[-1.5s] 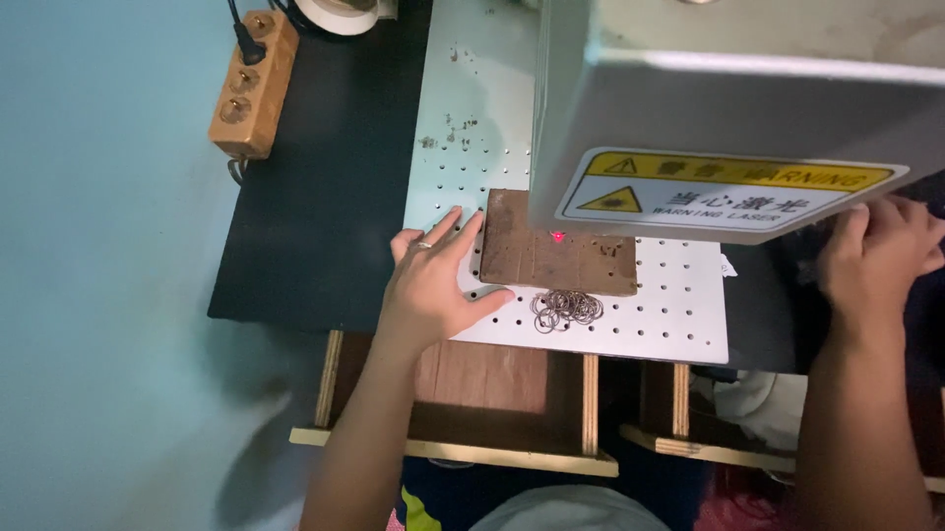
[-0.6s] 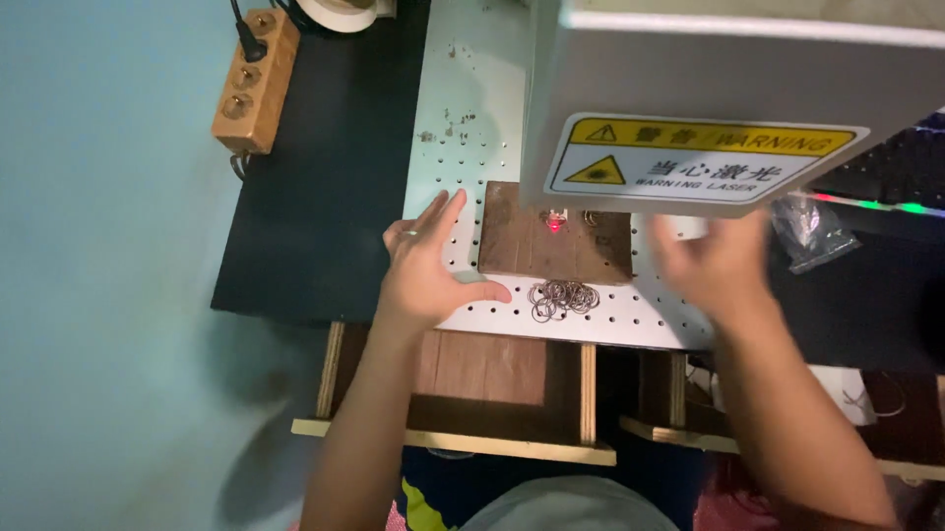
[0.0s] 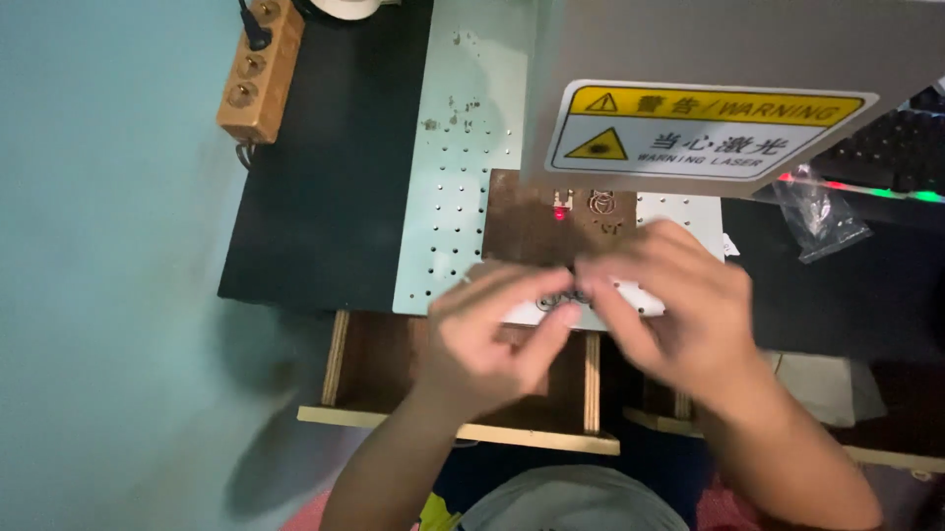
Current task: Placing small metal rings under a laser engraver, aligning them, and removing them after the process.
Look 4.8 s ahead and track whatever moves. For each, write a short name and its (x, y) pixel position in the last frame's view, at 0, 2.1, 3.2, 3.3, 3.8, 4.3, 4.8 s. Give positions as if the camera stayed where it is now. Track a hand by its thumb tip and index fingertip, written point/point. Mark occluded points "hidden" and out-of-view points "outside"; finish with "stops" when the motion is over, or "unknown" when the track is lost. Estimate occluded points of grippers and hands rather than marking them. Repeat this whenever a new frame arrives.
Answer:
small metal ring: (576, 277) hidden hidden hidden (637, 363) (613, 416) (604, 483)
left hand: (573, 312)/(570, 282) (447, 235)/(452, 225) (447, 234)/(454, 231) (448, 236)/(455, 230) (589, 379)/(577, 337) (612, 465)/(606, 437) (601, 520)/(609, 511)
right hand: (582, 280)/(570, 280) (909, 321)/(896, 296) (891, 297)/(874, 271) (885, 286)/(883, 276) (648, 368)/(662, 357) (626, 438)/(628, 414) (615, 489)/(609, 464)

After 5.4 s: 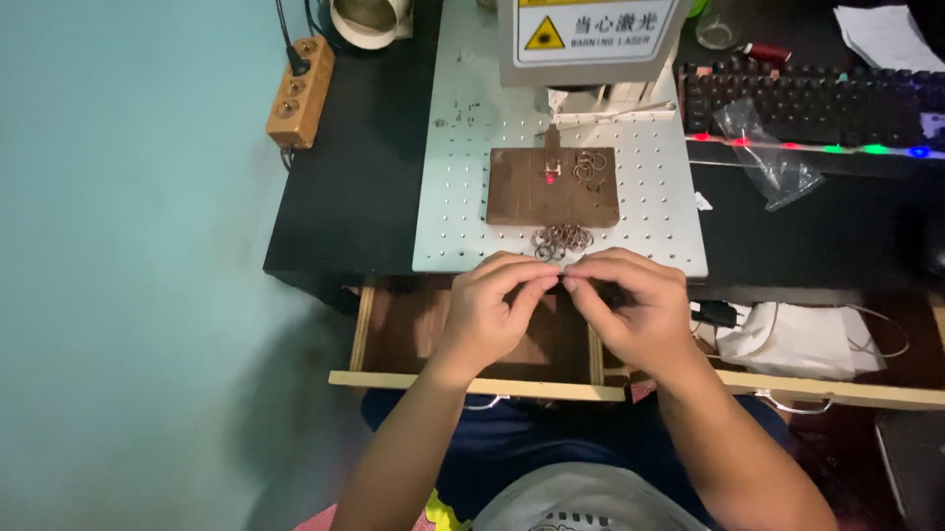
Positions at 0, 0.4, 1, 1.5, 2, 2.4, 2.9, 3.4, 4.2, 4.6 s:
small metal ring: (563, 274) (571, 203) (578, 177) (587, 185) (599, 182) (595, 176) (553, 169) (548, 165) stops
left hand: (551, 272)/(558, 267) (514, 199)/(517, 187) (527, 193)/(520, 167) (535, 208)/(530, 205) (667, 370)/(686, 343) (695, 387)/(709, 381) (537, 217)/(534, 204) (535, 167)/(535, 156) (535, 172)/(538, 164) (536, 170)/(537, 166)
right hand: (568, 275)/(567, 270) (577, 207)/(577, 197) (586, 184)/(587, 176) (599, 188)/(600, 178) (608, 183)/(610, 178) (604, 182)/(606, 177) (560, 174)/(562, 163) (559, 174)/(559, 170) (555, 163)/(549, 158) (556, 166)/(552, 159)

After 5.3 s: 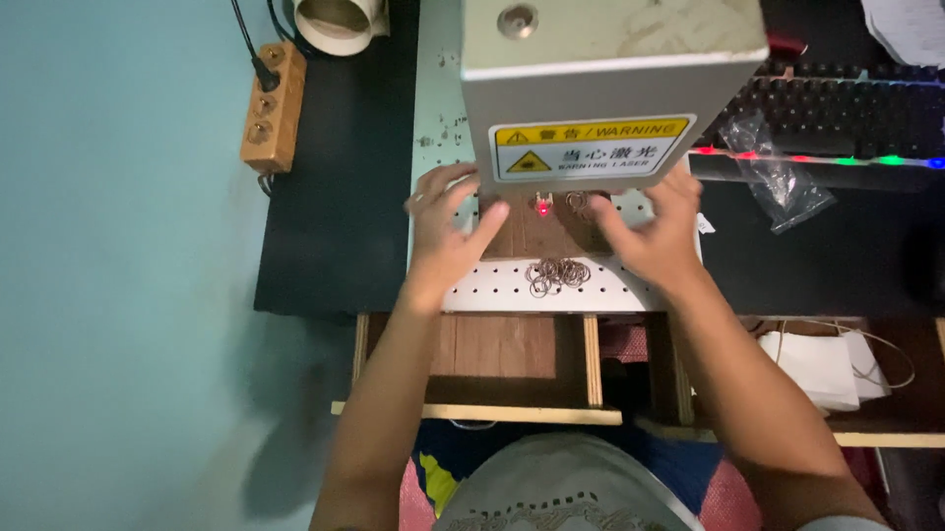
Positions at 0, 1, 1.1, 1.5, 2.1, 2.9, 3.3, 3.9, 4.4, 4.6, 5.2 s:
left hand: (510, 213)/(494, 185) (511, 264)/(475, 186) (511, 266)/(475, 186) (513, 262)/(476, 183) (513, 270)/(468, 185) stops
right hand: (581, 214)/(598, 197) (596, 264)/(618, 210) (595, 264)/(617, 209) (596, 266)/(617, 210) (606, 262)/(622, 209) (613, 241)/(626, 203) stops

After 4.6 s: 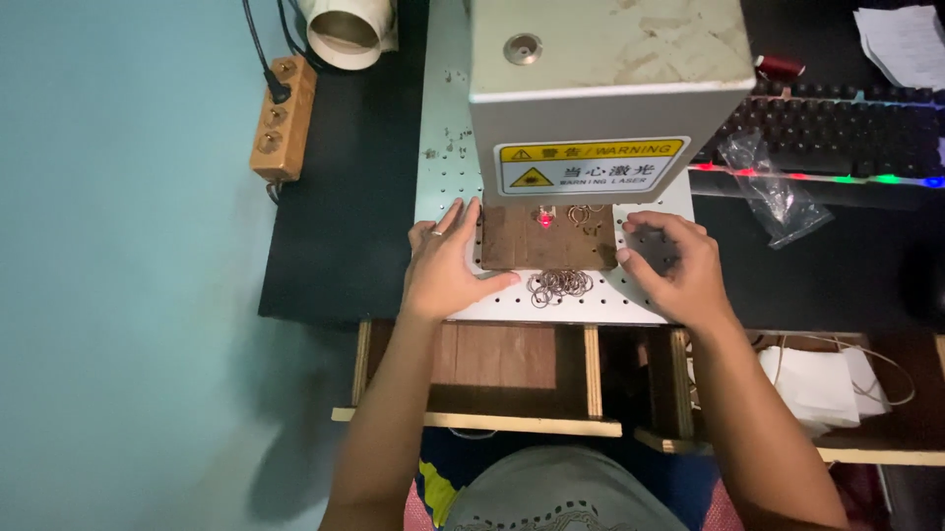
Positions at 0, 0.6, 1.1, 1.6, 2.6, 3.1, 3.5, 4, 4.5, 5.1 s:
small metal ring: (546, 220) (546, 220) (546, 220) (546, 220) (617, 374) (640, 421) (619, 398) (587, 204) hidden hidden
left hand: (516, 288)/(471, 203) (519, 283)/(474, 198) (520, 283)/(473, 199) (517, 286)/(472, 202) (600, 374)/(600, 358) (608, 418)/(615, 401) (602, 389)/(606, 384) (455, 236)/(444, 225) (462, 247)/(454, 233) (454, 250)/(449, 238)
right hand: (619, 251)/(630, 221) (619, 251)/(630, 223) (618, 252)/(629, 223) (632, 230)/(638, 214) (629, 379)/(658, 345) (639, 412)/(774, 375) (629, 396)/(675, 366) (596, 197)/(599, 179) (694, 109)/(709, 87) (700, 113)/(727, 86)

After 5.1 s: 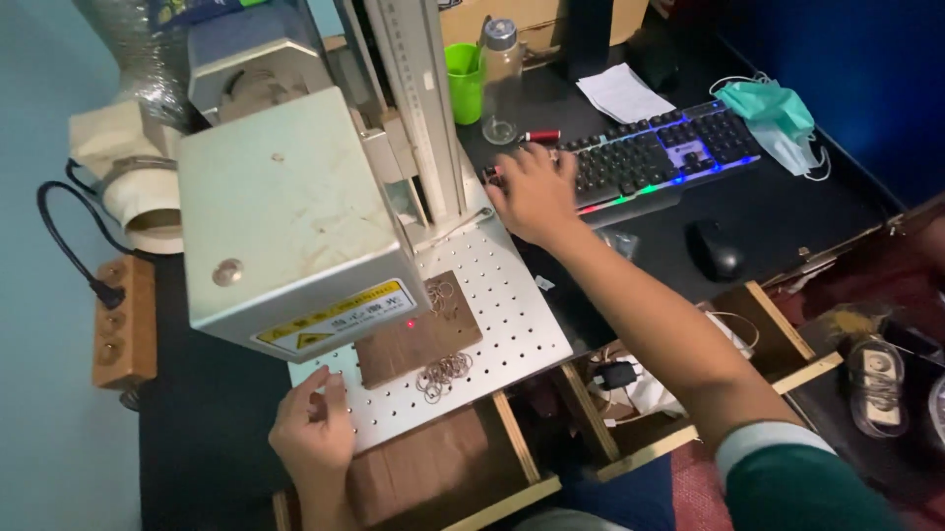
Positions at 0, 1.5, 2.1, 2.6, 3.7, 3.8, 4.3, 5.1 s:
black computer mouse: (715, 249) (715, 249) (715, 249) (702, 253) (700, 249) (700, 248) (703, 247) (683, 255)
left hand: (334, 382)/(327, 373) (338, 386)/(343, 397) (341, 384)/(345, 406) (350, 386)/(346, 397) stops
right hand: (492, 190)/(504, 164) (504, 255)/(507, 216) (592, 242)/(613, 186) (699, 248)/(706, 220) (691, 243)/(700, 218) (691, 244)/(698, 219) (699, 243)/(711, 217) (507, 180)/(513, 163)

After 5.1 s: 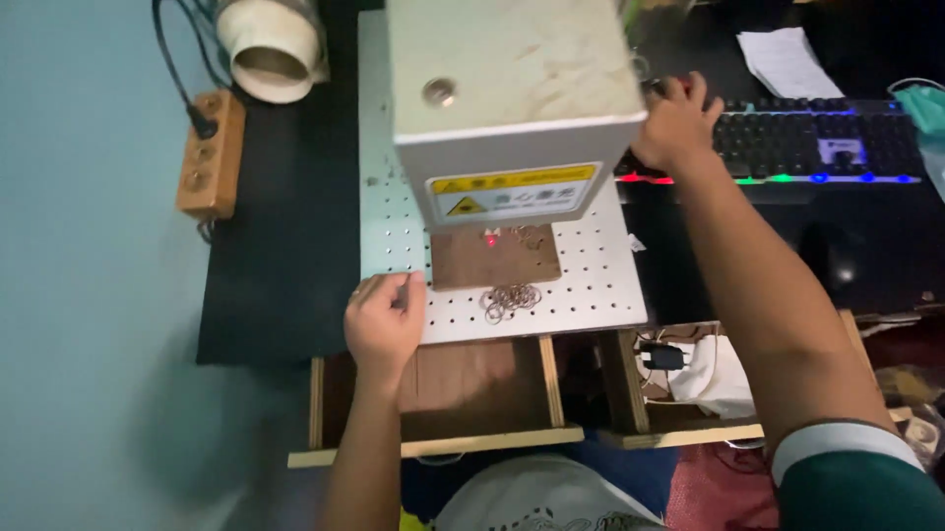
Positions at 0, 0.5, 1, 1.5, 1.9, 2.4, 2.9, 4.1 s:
small metal ring: hidden hidden hidden hidden (507, 306) (510, 284) hidden (493, 291)
left hand: (418, 275)/(415, 288) (421, 276)/(419, 287) (421, 277)/(418, 287) (421, 279)/(420, 290) (416, 281)/(420, 291) (498, 289)/(503, 282) (429, 266)/(435, 260) (447, 277)/(449, 276)
right hand: (632, 120)/(642, 103) (536, 310)/(545, 308) (498, 314)/(506, 313) (507, 304)/(509, 303) (510, 304)/(512, 304) (518, 274)/(517, 277) (533, 267)/(534, 267) (504, 295)/(501, 295)

